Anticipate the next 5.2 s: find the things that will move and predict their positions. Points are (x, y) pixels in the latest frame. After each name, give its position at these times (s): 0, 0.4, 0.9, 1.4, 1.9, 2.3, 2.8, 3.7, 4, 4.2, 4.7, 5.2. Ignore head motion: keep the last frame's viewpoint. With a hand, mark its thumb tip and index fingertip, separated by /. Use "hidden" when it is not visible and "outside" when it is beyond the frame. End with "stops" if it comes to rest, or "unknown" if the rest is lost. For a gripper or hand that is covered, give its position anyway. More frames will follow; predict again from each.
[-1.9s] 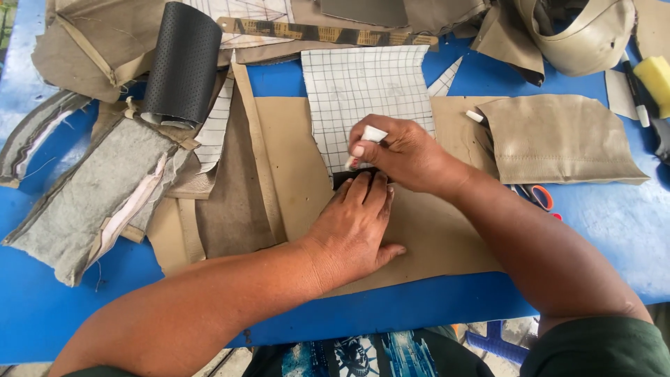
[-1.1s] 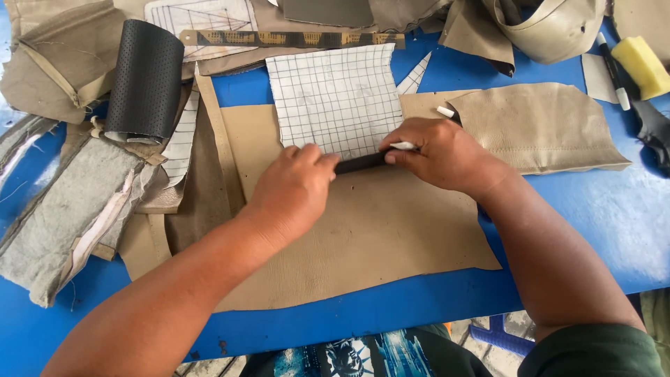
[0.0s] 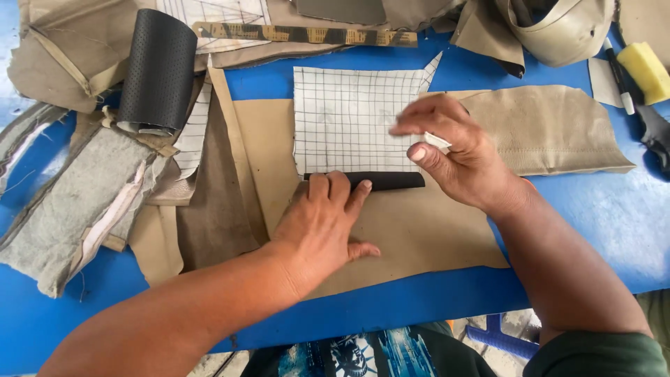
black leather sheet with white grid backing: (357, 128) (353, 118) (355, 129) (357, 128) (357, 114) (358, 116) (354, 118) (360, 116) (347, 139) (356, 156) stops
small white glue tube: (434, 141) (331, 150) (403, 147) (423, 178) (410, 147) (418, 114) (315, 113) (419, 152) (414, 173) (418, 168) (418, 137) (305, 150)
left hand: (378, 256)/(363, 186) (379, 268)/(358, 188) (376, 244)/(364, 175) (362, 214)/(362, 178) (348, 161)/(346, 157) (379, 224)/(364, 163) (382, 232)/(365, 167) (360, 193)/(357, 166) (335, 189)/(332, 191) (329, 184)/(332, 186) (377, 251)/(350, 184) (377, 265)/(350, 191)
right hand: (403, 149)/(388, 126) (316, 162)/(309, 150) (391, 164)/(383, 158) (398, 191)/(394, 179) (398, 152)/(400, 143) (401, 139)/(408, 115) (308, 103)/(300, 105) (392, 170)/(389, 150) (396, 176)/(393, 169) (395, 179)/(391, 170) (415, 150)/(404, 140) (292, 157)/(287, 147)

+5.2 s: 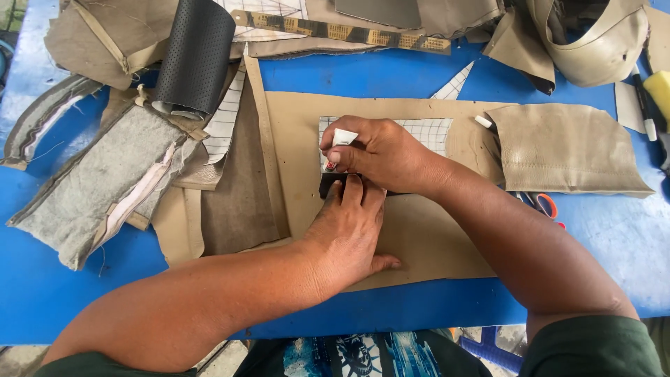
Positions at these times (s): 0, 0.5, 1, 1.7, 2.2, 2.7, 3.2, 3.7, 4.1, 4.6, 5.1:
black leather sheet with white grid backing: (382, 152) (385, 153) (395, 144) (366, 146) (371, 144) (383, 141) (395, 137) (376, 129) (365, 131) (386, 131) (388, 138)
small white glue tube: (339, 145) (465, 146) (427, 150) (356, 112) (391, 120) (455, 127) (429, 129) (386, 90) (357, 97) (414, 110) (416, 138)
left hand: (395, 265)/(374, 190) (377, 213)/(373, 184) (363, 150)/(362, 134) (385, 210)/(371, 159) (385, 213)/(374, 161) (383, 211)/(375, 158) (367, 126)/(367, 132) (394, 191)/(372, 133) (386, 192)/(366, 150) (369, 166)/(362, 153) (357, 133)/(359, 132)
right hand: (326, 151)/(321, 140) (455, 162)/(451, 158) (417, 158)/(418, 148) (349, 126)/(342, 107) (386, 134)/(379, 118) (456, 147)/(441, 128) (421, 141)/(421, 130) (374, 97)/(371, 85) (345, 108)/(340, 96) (401, 145)/(398, 106) (409, 152)/(410, 134)

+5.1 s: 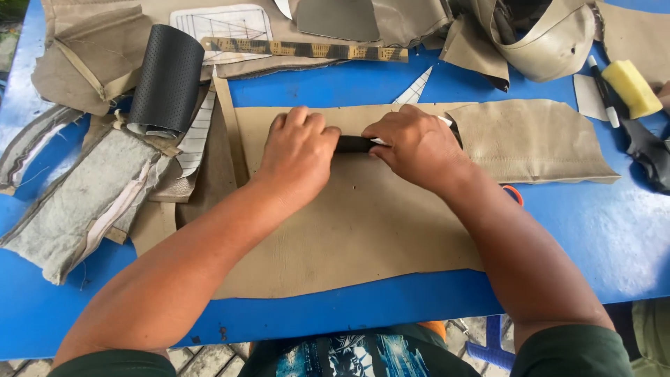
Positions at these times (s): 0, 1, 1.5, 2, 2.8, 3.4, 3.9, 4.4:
black leather sheet with white grid backing: (353, 143) (359, 196) (352, 150) (347, 130) (336, 138) stops
small white glue tube: (379, 141) (397, 152) (407, 107) (418, 92) (386, 192) (384, 201) (369, 160) (329, 192)
left hand: (323, 140)/(326, 139) (336, 156)/(332, 152) (353, 209)/(353, 180) (335, 164)/(380, 145) (317, 214)/(316, 207) (316, 221)/(310, 217) (370, 289)/(352, 223) (379, 300)/(353, 221)
right hand: (374, 155)/(372, 138) (377, 180)/(379, 157) (392, 114)/(394, 109) (405, 91)/(407, 82) (384, 211)/(372, 194) (381, 216)/(372, 209) (370, 175)/(347, 165) (318, 203)/(312, 192)

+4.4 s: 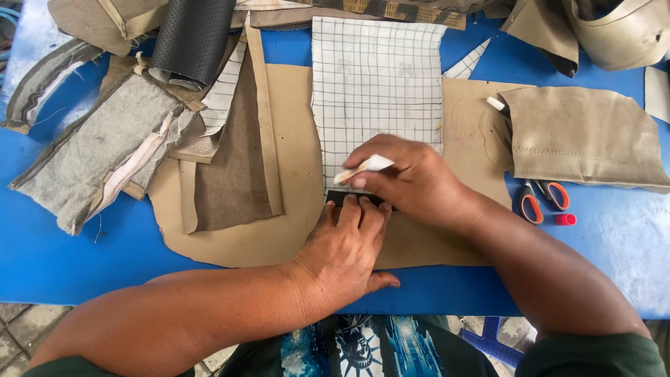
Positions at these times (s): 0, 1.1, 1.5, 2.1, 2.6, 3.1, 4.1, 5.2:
black leather sheet with white grid backing: (378, 110) (376, 105) (377, 105) (376, 102) (376, 105) (375, 97) (374, 88) (374, 83)
small white glue tube: (365, 168) (423, 162) (423, 156) (357, 159) (444, 151) (426, 146) (354, 119) (426, 140)
left hand: (399, 287)/(383, 202) (352, 179)/(347, 171) (387, 242)/(380, 188) (402, 271)/(372, 183) (373, 213)/(364, 184) (354, 158)/(356, 151) (394, 234)/(387, 169) (359, 133)/(356, 137)
right hand: (353, 179)/(346, 165) (414, 181)/(413, 173) (417, 175)/(423, 162) (347, 171)/(339, 157) (429, 161)/(423, 162) (407, 166)/(415, 156) (341, 128)/(335, 116) (415, 151)/(417, 135)

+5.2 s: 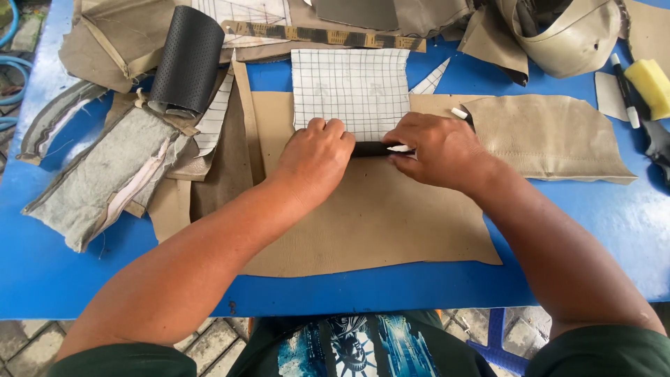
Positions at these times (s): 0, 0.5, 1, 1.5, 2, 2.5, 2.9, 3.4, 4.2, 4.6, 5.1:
black leather sheet with white grid backing: (350, 102) (356, 131) (357, 122) (358, 132) (359, 123) (354, 125) (362, 114) (359, 124) (359, 114) stops
small white glue tube: (400, 149) (395, 200) (319, 140) (412, 160) (400, 159) (376, 115) (312, 127) (417, 136) (408, 116) (314, 102) (414, 118)
left hand: (340, 146)/(337, 150) (358, 234)/(341, 183) (366, 256)/(345, 190) (348, 218)/(335, 192) (332, 147)/(333, 152) (369, 227)/(355, 173) (367, 225)/(353, 175) (361, 215)/(354, 171) (372, 203)/(354, 149) stops
right hand: (392, 159)/(391, 145) (395, 203)/(386, 189) (305, 164)/(302, 143) (403, 181)/(397, 172) (392, 169)/(390, 156) (366, 132)/(357, 118) (300, 144)/(297, 129) (410, 155)/(406, 145) (395, 136)/(397, 112) (305, 114)/(299, 94) (407, 132)/(400, 123)

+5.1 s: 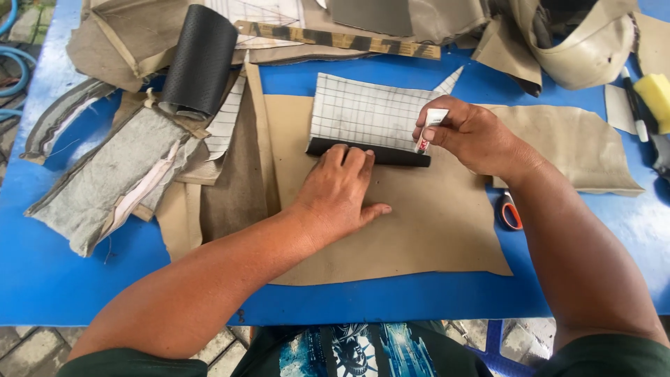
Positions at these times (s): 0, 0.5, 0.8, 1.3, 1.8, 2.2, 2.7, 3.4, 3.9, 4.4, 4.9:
black leather sheet with white grid backing: (373, 120) (377, 115) (381, 112) (366, 115) (369, 113) (374, 112) (387, 135) (379, 157) (369, 161) stops
small white glue tube: (430, 127) (423, 129) (415, 132) (360, 88) (394, 96) (426, 130) (422, 145) (421, 139) (400, 120) (411, 102) (368, 126)
large flat tan leather sheet: (377, 191) (377, 191) (377, 191) (377, 191) (377, 191) (377, 191) (377, 191) (377, 191) (367, 216) (378, 201) (379, 200)
left hand: (381, 213)/(366, 157) (364, 142)/(363, 133) (371, 125)/(362, 123) (391, 198)/(369, 137) (385, 197)/(369, 135) (371, 164)/(369, 136) (369, 132)/(373, 126) (357, 171)/(356, 169) (354, 179)/(354, 178) (361, 182)/(360, 182) (355, 197)/(363, 171)
right hand: (422, 140)/(416, 131) (415, 141)/(410, 128) (405, 142)/(405, 131) (347, 98)/(339, 87) (388, 123)/(382, 110) (413, 146)/(408, 129) (410, 156)/(413, 144) (404, 159)/(403, 139) (400, 133)/(394, 119) (421, 115)/(416, 103) (361, 129)/(363, 112)

